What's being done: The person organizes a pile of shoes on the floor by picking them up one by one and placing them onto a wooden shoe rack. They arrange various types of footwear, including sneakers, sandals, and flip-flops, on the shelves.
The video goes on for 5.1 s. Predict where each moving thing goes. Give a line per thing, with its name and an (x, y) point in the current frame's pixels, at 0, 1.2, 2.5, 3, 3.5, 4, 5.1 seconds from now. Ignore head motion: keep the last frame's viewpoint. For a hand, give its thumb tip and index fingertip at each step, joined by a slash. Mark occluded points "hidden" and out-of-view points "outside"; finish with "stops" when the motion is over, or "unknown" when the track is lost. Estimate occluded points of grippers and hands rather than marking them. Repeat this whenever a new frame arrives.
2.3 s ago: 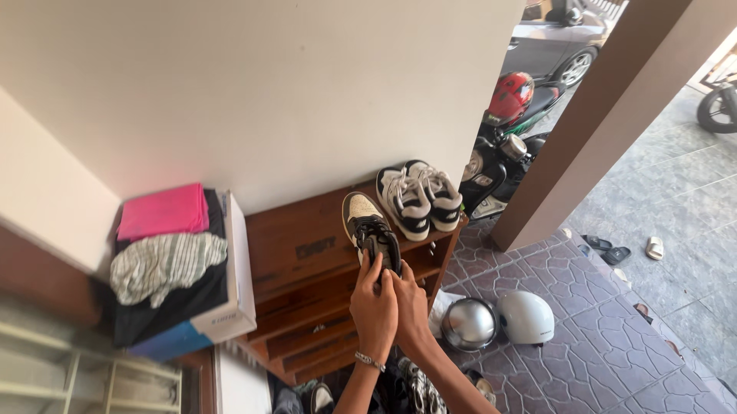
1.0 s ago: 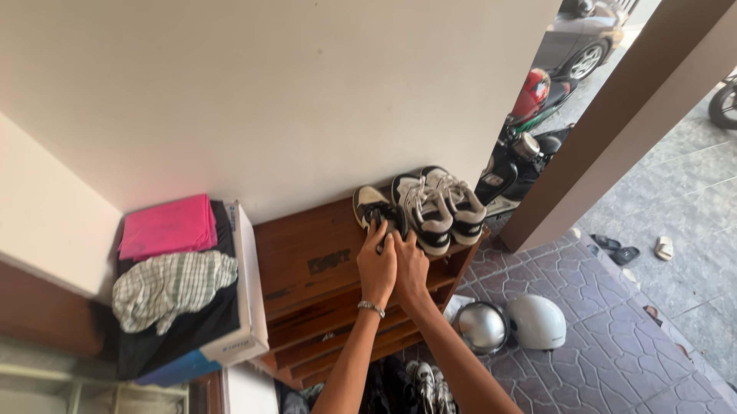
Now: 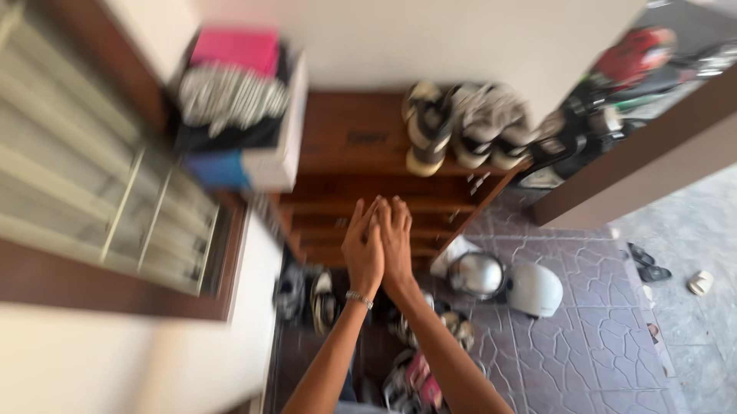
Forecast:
brown and cream high-top sneaker: (325, 301) (329, 292) (334, 293) (341, 293) (358, 255) (372, 150) (375, 92)
left hand: (377, 219)/(377, 204) (339, 309)/(335, 303) (336, 312)/(331, 305) (347, 323)/(336, 311) (366, 303)/(352, 283) (380, 199)/(363, 179) (387, 109)/(373, 103)
right hand: (375, 236)/(381, 203) (342, 321)/(342, 307) (336, 321)/(340, 317) (348, 336)/(351, 328) (367, 321)/(370, 308) (376, 223)/(384, 200) (380, 136)/(391, 119)

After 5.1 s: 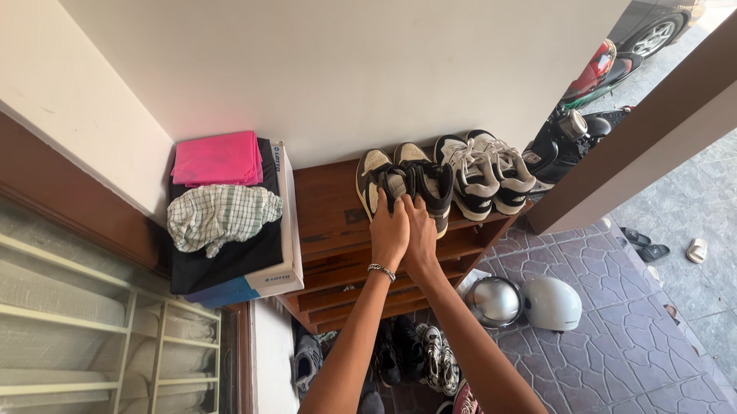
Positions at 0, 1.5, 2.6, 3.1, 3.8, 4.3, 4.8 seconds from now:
brown and cream high-top sneaker: (383, 184) (399, 211) stops
left hand: (399, 198)/(379, 189) (515, 373)/(505, 358) (382, 403)/(378, 394) (375, 374)/(365, 368) (379, 371)/(363, 366) (374, 369)/(360, 369) (380, 371)/(369, 370)
right hand: (394, 221)/(402, 203) (523, 382)/(537, 356) (391, 409)/(397, 385) (371, 386)/(375, 368) (370, 378)/(380, 360) (363, 370)/(375, 365) (356, 365)/(366, 359)

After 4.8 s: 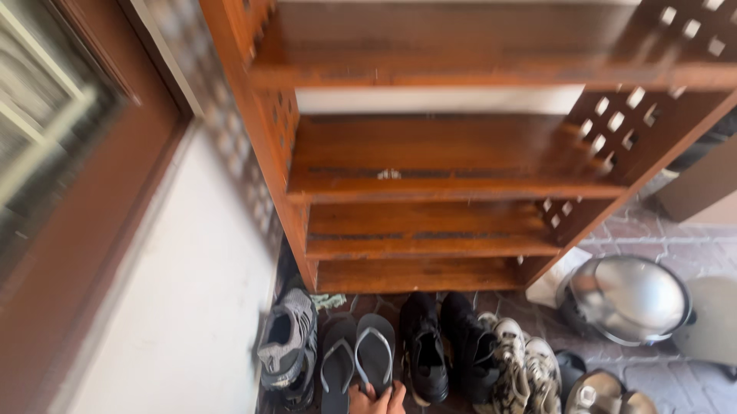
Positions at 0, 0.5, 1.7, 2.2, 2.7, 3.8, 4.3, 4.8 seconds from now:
dark gray flip-flop: (374, 352) (386, 350) outside outside outside outside stops
left hand: (400, 381)/(378, 380) (429, 394)/(383, 388) unknown
right hand: (358, 360)/(376, 355) (343, 362)/(374, 349) outside outside outside unknown

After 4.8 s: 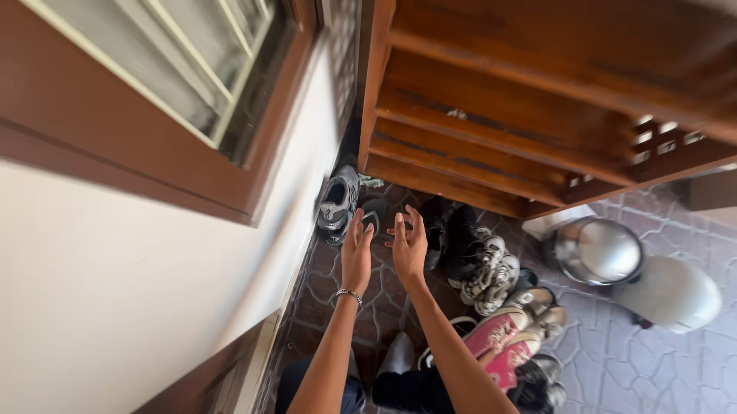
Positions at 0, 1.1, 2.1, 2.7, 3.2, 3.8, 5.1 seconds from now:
dark gray flip-flop: (373, 214) (373, 215) (381, 229) (492, 248) outside hidden outside
left hand: (370, 226)/(357, 210) (366, 237)/(357, 233) (369, 241)/(366, 241) (432, 287)/(420, 274) (615, 262)/(583, 242) outside outside
right hand: (397, 217)/(407, 207) (373, 240)/(384, 236) (371, 243)/(385, 248) (456, 306)/(477, 296) outside/(680, 264) outside outside

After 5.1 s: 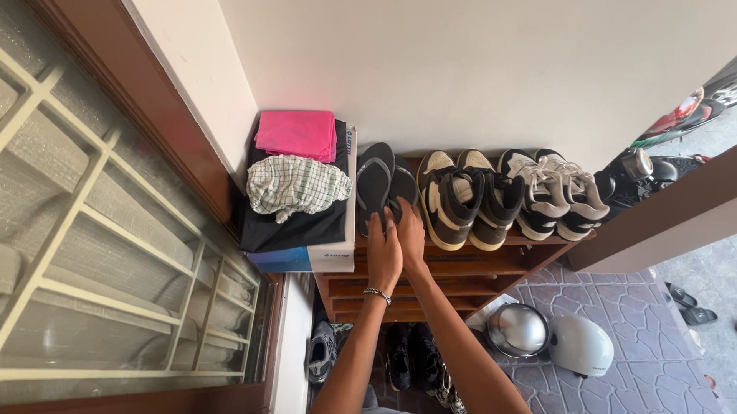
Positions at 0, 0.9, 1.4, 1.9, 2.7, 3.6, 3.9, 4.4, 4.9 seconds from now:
gray mesh running shoe: (321, 351) (321, 351) (321, 351) (321, 351) (321, 351) (328, 338) (329, 347) (349, 373) (397, 400)
left hand: (390, 221)/(377, 213) (396, 319)/(387, 297) (353, 387)/(345, 367) (316, 397)/(313, 384) (323, 358)/(320, 354) (322, 344)/(318, 339) (324, 349)/(319, 347) (349, 364)/(341, 349) (407, 390)/(399, 378)
right hand: (387, 211)/(401, 200) (412, 305)/(406, 288) (390, 367)/(382, 345) (362, 364)/(365, 349) (336, 351)/(342, 335) (326, 353)/(331, 339) (323, 359)/(334, 342) (347, 388)/(356, 361) (402, 390)/(409, 374)

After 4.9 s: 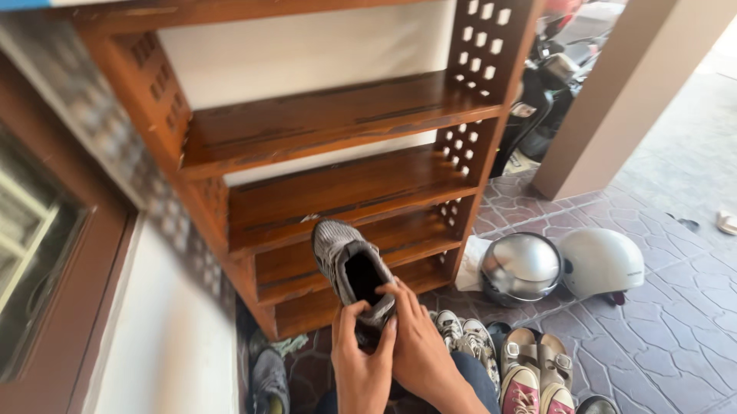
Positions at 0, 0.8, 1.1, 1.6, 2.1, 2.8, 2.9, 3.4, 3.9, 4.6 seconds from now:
gray mesh running shoe: (355, 274) (441, 111) (451, 62) (459, 60) (459, 63) (461, 73) stops
gray running shoe with green insole: (269, 382) (269, 382) (269, 382) (269, 382) (269, 382) (269, 382) (269, 382) (269, 382) (269, 368) (277, 362)
left hand: (391, 319)/(368, 306) (473, 168)/(457, 147) (477, 99)/(464, 81) (478, 90)/(468, 69) (473, 97)/(447, 70) (345, 275)/(336, 267) (329, 304)/(319, 296) outside (279, 410)/(271, 413) (288, 397)/(278, 403)
right hand: (385, 332)/(383, 285) (449, 175)/(475, 140) (468, 101)/(489, 77) (471, 95)/(494, 67) (472, 103)/(496, 73) (415, 153)/(461, 135) (386, 188)/(425, 169) (285, 390)/(292, 354) outside/(284, 402) (290, 398)/(296, 389)

